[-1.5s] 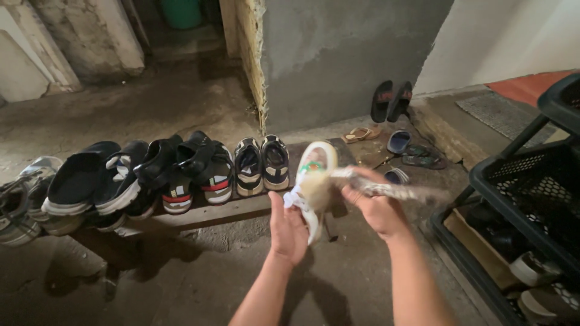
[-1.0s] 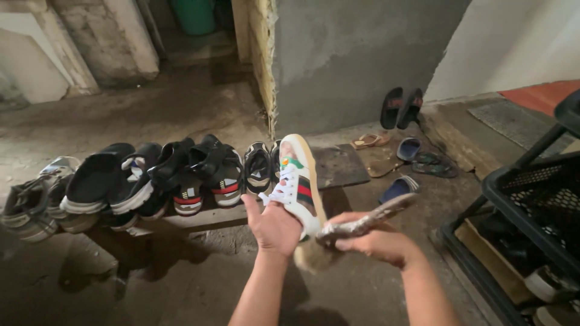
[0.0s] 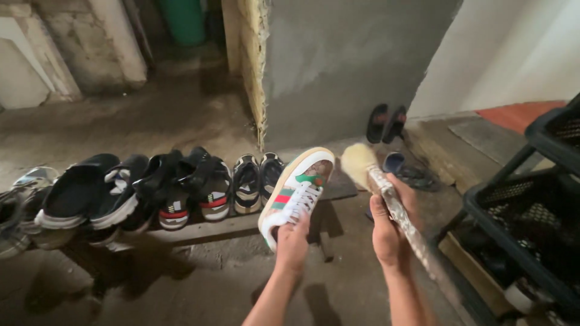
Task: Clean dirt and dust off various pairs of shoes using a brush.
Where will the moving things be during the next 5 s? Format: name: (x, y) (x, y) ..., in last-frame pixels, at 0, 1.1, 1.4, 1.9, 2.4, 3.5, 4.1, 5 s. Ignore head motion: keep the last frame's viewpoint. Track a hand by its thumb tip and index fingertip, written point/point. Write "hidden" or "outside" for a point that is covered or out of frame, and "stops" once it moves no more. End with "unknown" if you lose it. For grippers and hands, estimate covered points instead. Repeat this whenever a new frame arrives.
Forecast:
white sneaker with green and red stripes: (297, 195) (304, 204) (285, 221) (281, 225) (287, 206) (251, 193) (274, 194) (279, 163)
wide paintbrush with pale bristles: (388, 195) (322, 219) (348, 202) (351, 205) (364, 196) (335, 225) (321, 171) (308, 177)
left hand: (303, 216)/(310, 224) (309, 242)/(310, 215) (314, 253)/(305, 239) (318, 240)/(317, 236) (311, 240)/(304, 227) (208, 207)/(245, 181) (277, 207)/(278, 200) (290, 176)/(289, 170)
right hand: (373, 197)/(385, 179) (309, 214)/(301, 201) (332, 205)/(339, 185) (332, 202)/(332, 191) (335, 196)/(337, 181) (318, 231)/(314, 221) (315, 176)/(326, 172) (313, 177)/(316, 169)

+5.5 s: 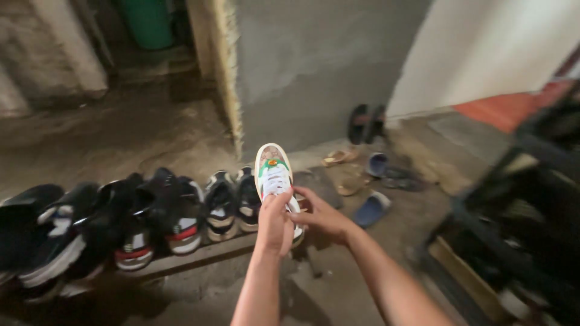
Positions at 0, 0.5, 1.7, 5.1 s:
white sneaker with green and red stripes: (275, 181) (392, 219) outside outside
left hand: (285, 192)/(289, 185) (369, 242)/(343, 215) outside outside
right hand: (294, 214)/(293, 187) (388, 250)/(392, 215) unknown

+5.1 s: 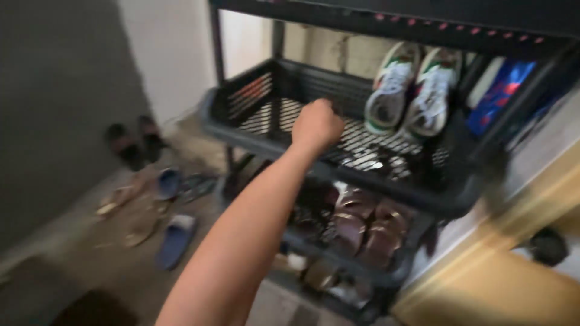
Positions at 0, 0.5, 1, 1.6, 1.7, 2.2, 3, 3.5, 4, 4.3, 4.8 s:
left hand: (335, 115)/(333, 113) (221, 174)/(215, 174) (81, 305)/(72, 302) outside outside outside outside unknown

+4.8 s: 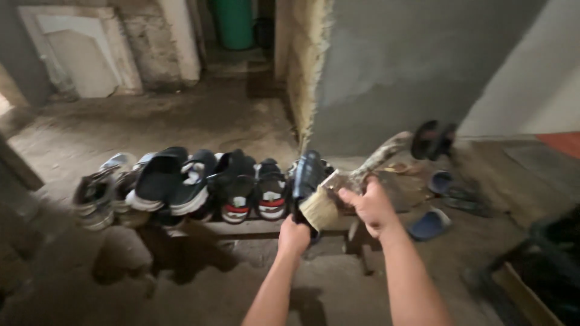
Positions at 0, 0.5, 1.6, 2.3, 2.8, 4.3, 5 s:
wide paintbrush with pale bristles: (349, 183) (359, 197) (346, 214) (376, 201) (370, 226) (371, 221) (393, 197)
black leather dress shoe: (308, 183) (328, 196) (301, 188) (317, 194) (305, 197) (315, 191) (322, 193)
left hand: (306, 220)/(307, 215) (321, 240)/(307, 227) (305, 218)/(299, 219) (308, 210)/(306, 212) (290, 210)/(306, 211) (309, 212)/(302, 212) (318, 213)/(305, 201)
right hand: (344, 189)/(351, 173) (348, 214)/(353, 205) (328, 225)/(329, 208) (360, 203)/(371, 183) (362, 234)/(354, 218) (358, 234)/(351, 213) (376, 196)/(385, 181)

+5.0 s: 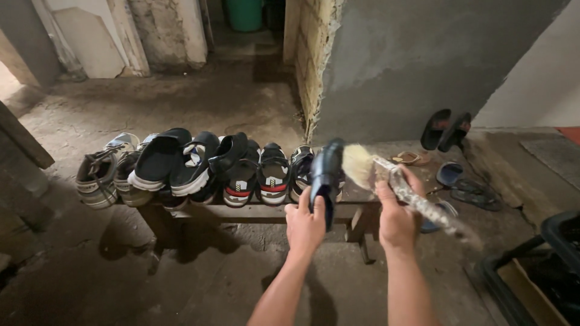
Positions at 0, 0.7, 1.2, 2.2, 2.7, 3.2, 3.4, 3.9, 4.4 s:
wide paintbrush with pale bristles: (399, 186) (398, 192) (407, 189) (401, 189) (370, 202) (376, 203) (375, 202) (367, 201) (407, 192)
black leather dress shoe: (325, 179) (338, 197) (336, 199) (318, 179) (313, 173) (316, 176) (338, 185) (336, 200) (339, 198)
left hand: (320, 199)/(307, 187) (316, 217)/(318, 191) (316, 219)/(296, 181) (301, 207)/(296, 195) (300, 195)/(306, 199) (309, 201)/(298, 194) (313, 222)/(302, 191) (313, 210)/(303, 179) (322, 217)/(299, 180)
right hand: (380, 184)/(391, 168) (381, 190)/(391, 174) (393, 187)/(408, 172) (380, 189)/(387, 175) (359, 211)/(356, 195) (359, 209)/(356, 196) (368, 203)/(366, 192) (345, 208)/(346, 191) (394, 191)/(400, 178)

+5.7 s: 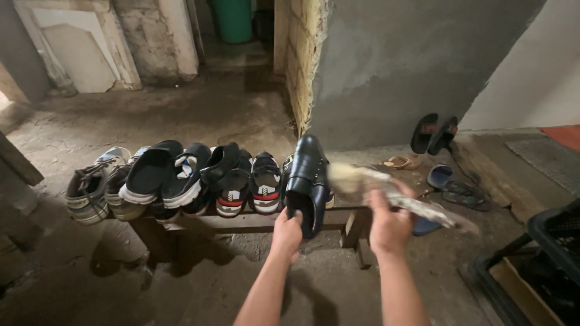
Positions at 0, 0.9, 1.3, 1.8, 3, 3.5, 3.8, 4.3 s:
wide paintbrush with pale bristles: (390, 194) (374, 220) (370, 201) (351, 190) (266, 164) (265, 171) stops
black leather dress shoe: (307, 183) (307, 188) (303, 189) (299, 174) (235, 168) (259, 170) (328, 177) (496, 230)
left hand: (300, 211)/(303, 204) (305, 215)/(308, 206) (305, 218)/(308, 208) (291, 194)/(293, 197) (230, 185)/(234, 186) (249, 187)/(252, 189) (316, 195)/(318, 197) (491, 256)/(481, 246)
right hand: (375, 191)/(384, 181) (362, 232)/(360, 215) (361, 205)/(371, 194) (346, 192)/(353, 185) (267, 168)/(271, 157) (283, 168)/(286, 163) (335, 197)/(340, 181) (503, 251)/(510, 234)

